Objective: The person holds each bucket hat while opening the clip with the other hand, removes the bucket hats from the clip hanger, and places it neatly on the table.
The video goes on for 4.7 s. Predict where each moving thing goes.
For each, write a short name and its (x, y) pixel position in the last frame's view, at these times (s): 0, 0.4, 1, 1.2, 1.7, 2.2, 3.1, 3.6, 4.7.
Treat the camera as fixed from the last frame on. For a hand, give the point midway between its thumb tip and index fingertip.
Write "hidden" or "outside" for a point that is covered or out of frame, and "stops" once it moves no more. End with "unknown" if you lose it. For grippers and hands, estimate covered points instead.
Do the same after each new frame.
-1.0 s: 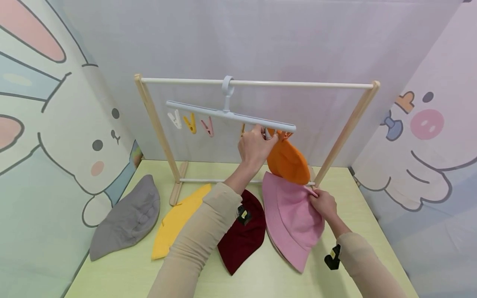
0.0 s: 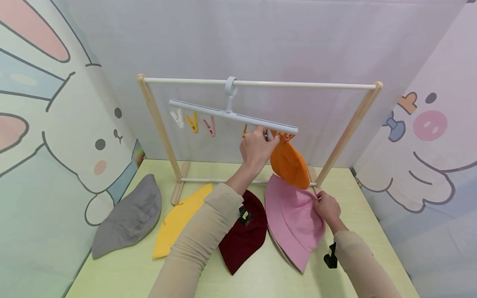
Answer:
pink bucket hat: (294, 219) (295, 221) (297, 225) (297, 225) (294, 234) stops
orange bucket hat: (290, 164) (290, 164) (290, 164) (290, 164) (290, 164) (290, 164) (290, 164) (290, 164) (276, 183)
right hand: (320, 202) (321, 205) (320, 207) (321, 206) (322, 199) (319, 192) (303, 176) (294, 176) (289, 180)

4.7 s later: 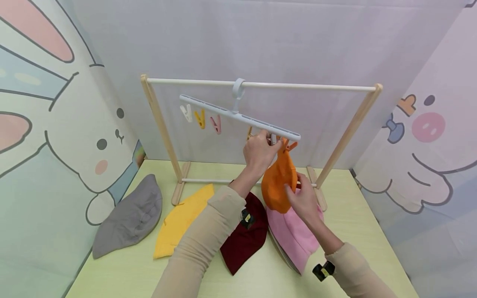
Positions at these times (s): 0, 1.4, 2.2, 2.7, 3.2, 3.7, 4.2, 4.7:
orange bucket hat: (279, 183) (286, 198) (285, 198) (283, 199) (281, 203) stops
left hand: (278, 141) (273, 143) (269, 142) (274, 147) (283, 155) (283, 156) stops
right hand: (291, 181) (298, 188) (297, 188) (295, 189) (291, 191) (286, 193) stops

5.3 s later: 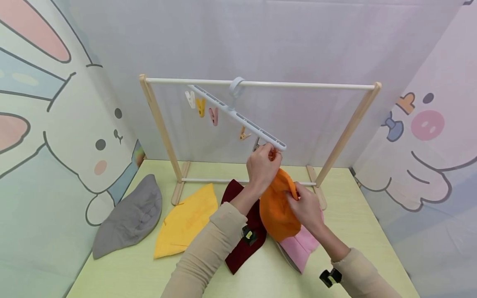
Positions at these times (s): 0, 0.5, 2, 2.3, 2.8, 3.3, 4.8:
orange bucket hat: (279, 207) (284, 208) (307, 201) (314, 199) (325, 199) (336, 200) (362, 212)
light blue clip hanger: (233, 113) (235, 115) (244, 115) stops
left hand: (279, 153) (283, 152) (297, 155) (298, 153) (300, 153) (300, 153) (278, 158)
right hand: (290, 194) (295, 194) (319, 187) (327, 187) (337, 186) (352, 189) (380, 201)

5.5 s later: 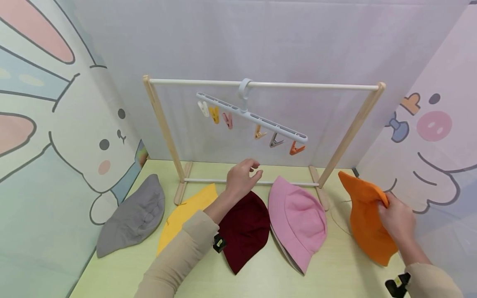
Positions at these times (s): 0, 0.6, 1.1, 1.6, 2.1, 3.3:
orange bucket hat: (370, 219) (369, 220) (355, 215) (347, 213) (355, 212) (362, 224)
left hand: (261, 169) (241, 177) (230, 181) (223, 183) (216, 183) (202, 183)
right hand: (386, 204) (383, 205) (363, 208) (364, 213) (371, 212) (340, 224)

